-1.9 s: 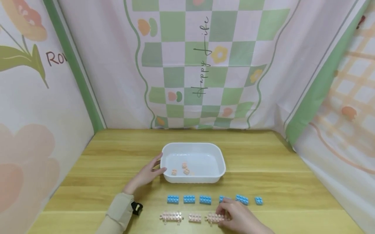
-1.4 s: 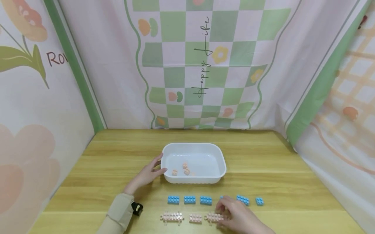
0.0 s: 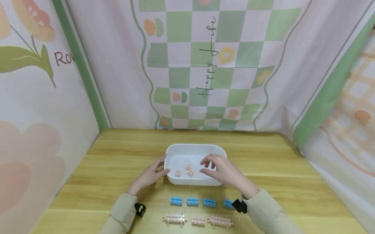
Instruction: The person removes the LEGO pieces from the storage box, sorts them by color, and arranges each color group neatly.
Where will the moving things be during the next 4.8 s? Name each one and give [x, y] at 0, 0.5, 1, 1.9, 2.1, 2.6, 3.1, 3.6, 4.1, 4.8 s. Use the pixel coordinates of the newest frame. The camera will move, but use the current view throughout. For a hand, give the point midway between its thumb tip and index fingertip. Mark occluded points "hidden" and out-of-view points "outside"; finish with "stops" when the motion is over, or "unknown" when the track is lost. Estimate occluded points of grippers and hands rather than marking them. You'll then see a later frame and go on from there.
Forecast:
small pink square brick: [189, 167] [189, 167] [189, 167] [187, 166] [187, 166] [187, 165] [192, 159] [199, 160] [215, 171] [238, 199]
right hand: [209, 169] [202, 163] [198, 163] [195, 166] [196, 167] [195, 166] [198, 160] [206, 162] [221, 172] [244, 201]

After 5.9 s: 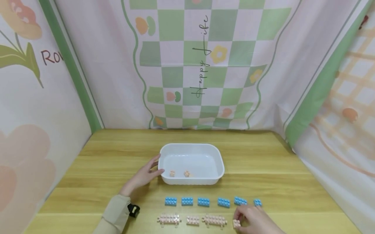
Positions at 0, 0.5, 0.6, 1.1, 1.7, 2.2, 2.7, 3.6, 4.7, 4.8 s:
right hand: [242, 226] [242, 224] [241, 223] [243, 216] [219, 178] [201, 169] [190, 166] [187, 172] [193, 172] [193, 170]

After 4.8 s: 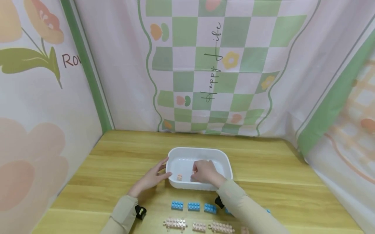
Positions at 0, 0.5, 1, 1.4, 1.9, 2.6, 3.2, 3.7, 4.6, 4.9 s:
small pink square brick: [193, 176] [198, 169] [220, 176] [242, 191] [257, 217] [262, 232] [261, 233] stops
right hand: [201, 175] [203, 170] [225, 178] [247, 192] [262, 219] outside outside [268, 226] [227, 174] [208, 168]

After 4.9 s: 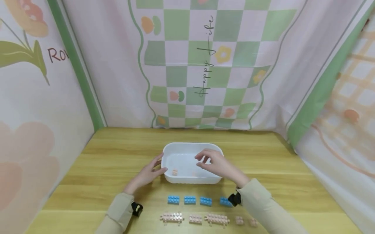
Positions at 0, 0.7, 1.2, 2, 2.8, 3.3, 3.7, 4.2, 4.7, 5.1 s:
small pink square brick: [175, 172] [175, 172] [176, 170] [181, 160] [204, 167] [233, 178] [256, 191] [265, 205] [269, 213] [269, 218]
right hand: [204, 162] [182, 170] [182, 173] [187, 162] [209, 168] [238, 180] [261, 193] [271, 206] [273, 214] [274, 220]

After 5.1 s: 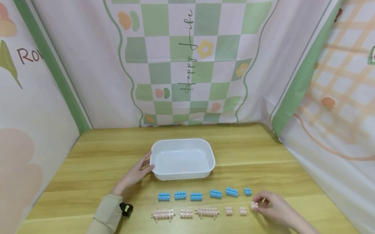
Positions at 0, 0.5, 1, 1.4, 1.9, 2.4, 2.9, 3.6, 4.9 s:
small pink square brick: [184, 170] [184, 170] [184, 170] [184, 170] [184, 170] [184, 170] [184, 170] [182, 168] [191, 159]
right hand: [260, 207] [260, 210] [263, 206] [257, 172] [219, 161] [196, 162] [192, 167] [189, 169] [196, 160]

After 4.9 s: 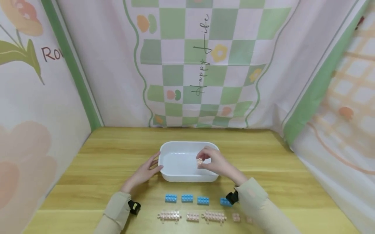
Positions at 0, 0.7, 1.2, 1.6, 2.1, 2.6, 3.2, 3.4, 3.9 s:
small pink square brick: [200, 162] [235, 179] [260, 196] [276, 210] [275, 218] stops
right hand: [205, 163] [240, 181] [265, 197] [281, 210] [280, 218] [281, 218] [280, 219] stops

